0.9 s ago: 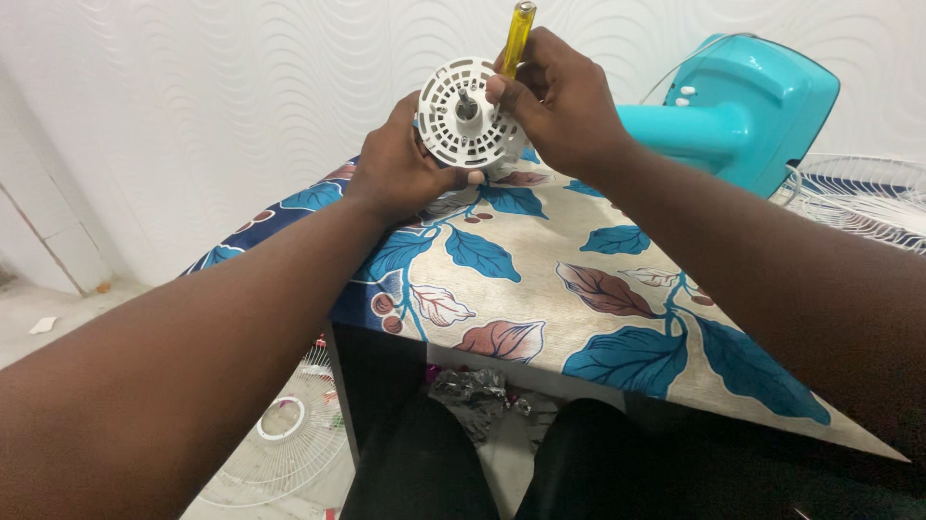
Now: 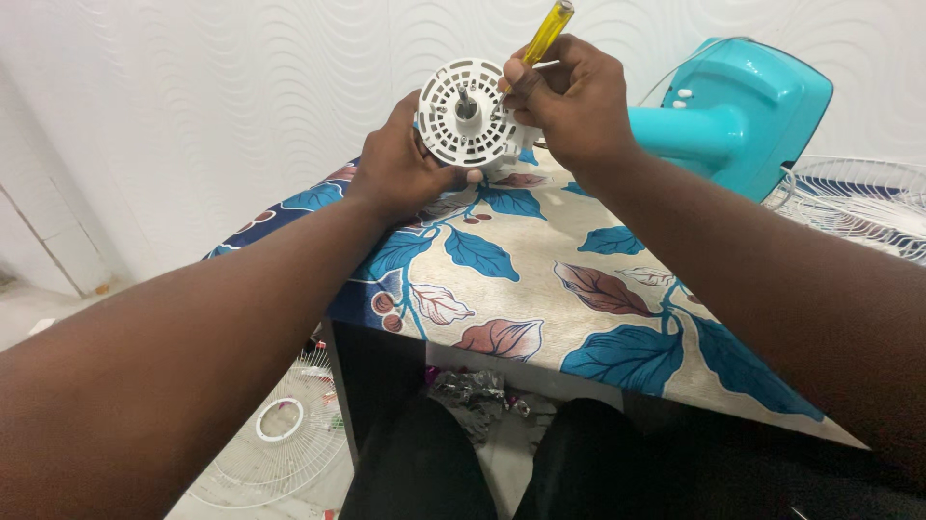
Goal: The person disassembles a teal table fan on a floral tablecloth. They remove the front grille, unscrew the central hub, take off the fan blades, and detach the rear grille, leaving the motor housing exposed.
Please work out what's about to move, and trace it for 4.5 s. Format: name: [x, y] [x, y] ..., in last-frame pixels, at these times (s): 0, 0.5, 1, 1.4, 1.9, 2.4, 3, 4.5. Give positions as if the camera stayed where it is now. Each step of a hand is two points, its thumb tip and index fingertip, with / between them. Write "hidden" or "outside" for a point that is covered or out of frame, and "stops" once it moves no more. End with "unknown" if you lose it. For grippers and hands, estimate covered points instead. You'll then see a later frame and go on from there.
yellow screwdriver: [537, 46] [533, 57] [475, 87] [488, 89] [534, 61] [500, 86] [494, 81] [477, 135]
left hand: [483, 180]/[436, 94] [482, 181]/[440, 98] [482, 180]/[435, 102] [480, 179]/[434, 101] [479, 184]/[427, 104] [481, 183]/[429, 105] [479, 182]/[430, 103] [480, 187]/[429, 114]
right hand: [510, 68]/[514, 65] [499, 81]/[510, 77] [464, 104]/[488, 91] [484, 118]/[486, 106] [504, 85]/[518, 64] [479, 99]/[485, 78] [488, 93]/[494, 68] [473, 144]/[481, 113]

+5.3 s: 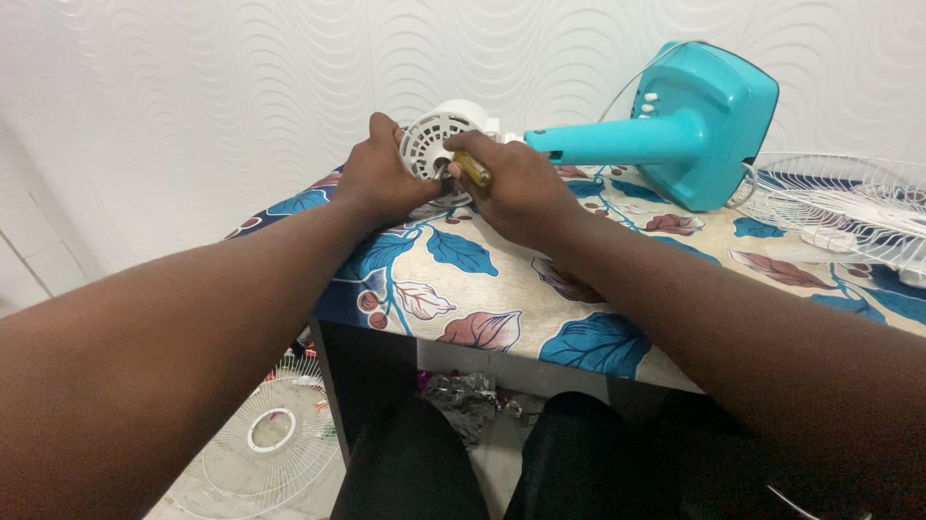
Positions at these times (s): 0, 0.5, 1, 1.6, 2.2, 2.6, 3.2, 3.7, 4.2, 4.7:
yellow screwdriver: [470, 168] [438, 160] [436, 156] [433, 151] [413, 154] hidden hidden hidden hidden hidden
left hand: [454, 185]/[394, 139] [430, 188]/[391, 147] [435, 139]/[429, 185] [423, 168]/[429, 175] [415, 142]/[420, 166] [417, 150]/[421, 169] [408, 149]/[408, 174] [408, 147]/[406, 171] [423, 152]/[374, 152] [425, 155]/[372, 145]
right hand: [454, 175]/[451, 152] [446, 159]/[433, 146] [443, 165]/[435, 147] [462, 170]/[467, 115] [464, 183]/[466, 114] stops

